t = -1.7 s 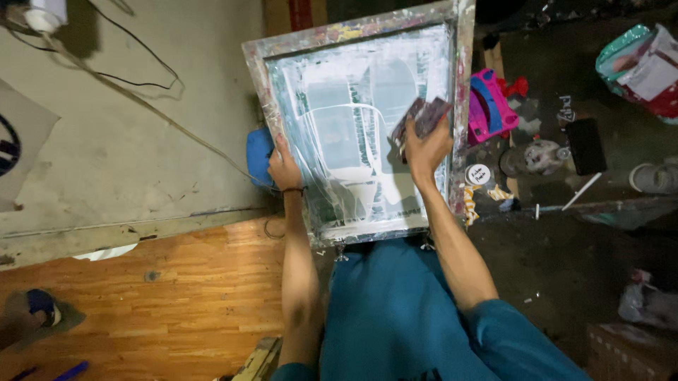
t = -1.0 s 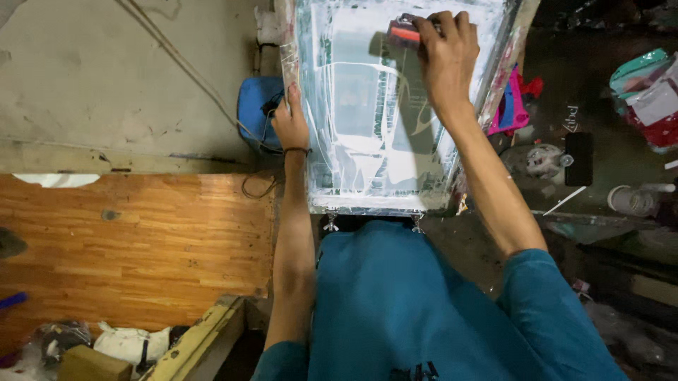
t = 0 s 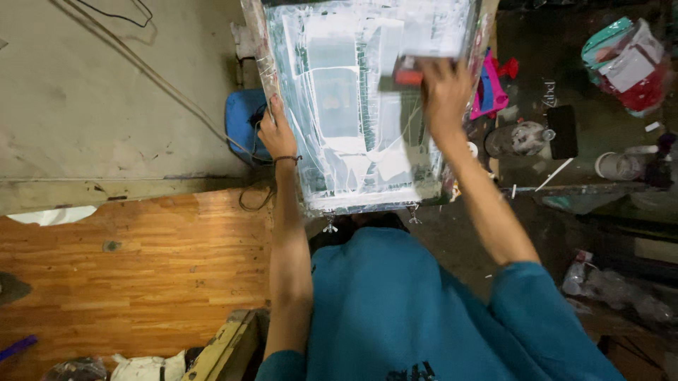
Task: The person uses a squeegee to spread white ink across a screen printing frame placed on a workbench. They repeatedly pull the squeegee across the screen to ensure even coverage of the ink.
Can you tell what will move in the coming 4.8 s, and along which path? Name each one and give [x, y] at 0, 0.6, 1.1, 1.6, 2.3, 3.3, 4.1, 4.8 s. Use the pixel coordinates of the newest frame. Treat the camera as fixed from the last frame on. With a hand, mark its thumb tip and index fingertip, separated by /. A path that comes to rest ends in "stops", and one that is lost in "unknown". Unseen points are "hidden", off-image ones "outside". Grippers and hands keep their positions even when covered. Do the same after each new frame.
squeegee with orange-topped handle: [422, 71] [406, 15] [403, 161] [420, 110] [411, 22] [387, 141] [347, 102] [322, 28]
right hand: [421, 70]/[413, 62] [413, 12]/outside [404, 166]/[397, 158] [423, 111]/[415, 102] [417, 34]/[406, 7] [388, 155]/[387, 136] [352, 104]/[340, 93] [331, 35]/[315, 17]

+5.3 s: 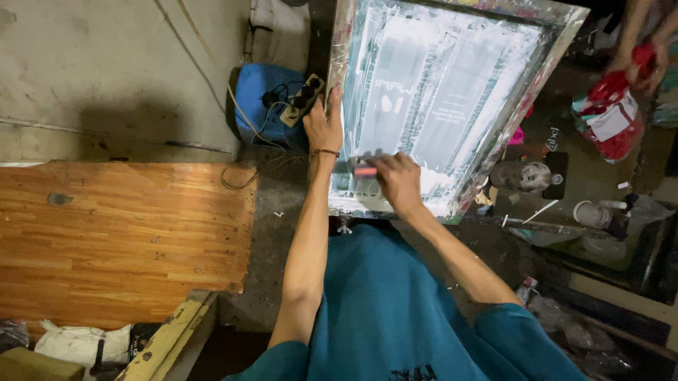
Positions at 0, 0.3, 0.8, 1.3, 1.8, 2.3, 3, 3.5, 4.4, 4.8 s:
squeegee with orange-topped handle: [374, 166] [401, 56] [375, 100] [383, 169] [421, 49] [378, 166] [437, 94] [426, 116] [431, 185] [434, 203]
paint-stained screen printing frame: [430, 112] [431, 112] [431, 112] [431, 112] [431, 112] [427, 110] [430, 116] [427, 113] [412, 117] [406, 105]
left hand: [335, 89]/[335, 99] [333, 94]/[336, 101] [310, 96]/[332, 109] [311, 90]/[328, 95] [318, 98]/[324, 97] [324, 105]/[323, 97] [324, 96]/[331, 101] [323, 94]/[329, 107] [316, 91]/[321, 96] [314, 91]/[319, 98]
right hand: [376, 170]/[370, 164] [409, 69]/[397, 44] [370, 96]/[362, 82] [371, 178]/[368, 173] [426, 60]/[424, 37] [376, 167]/[367, 158] [431, 108]/[438, 87] [426, 118]/[421, 108] [422, 189]/[433, 186] [438, 203]/[440, 201]

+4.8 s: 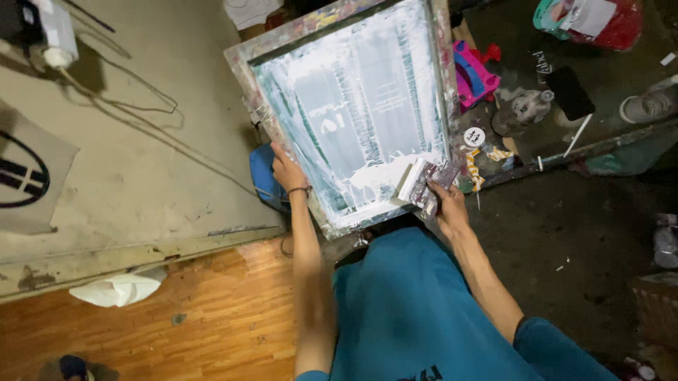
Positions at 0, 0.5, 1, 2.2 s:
squeegee with orange-topped handle: [425, 182] [431, 175] [439, 164] [431, 163]
paint-stained screen printing frame: [354, 116] [344, 116] [334, 117] [332, 118]
left hand: [272, 146]/[287, 149] [265, 144]/[276, 151] [264, 143]/[271, 151] [262, 158]/[277, 167]
right hand: [426, 180]/[431, 178] [424, 174]/[433, 171] [431, 167]/[441, 165] [422, 165]/[431, 161]

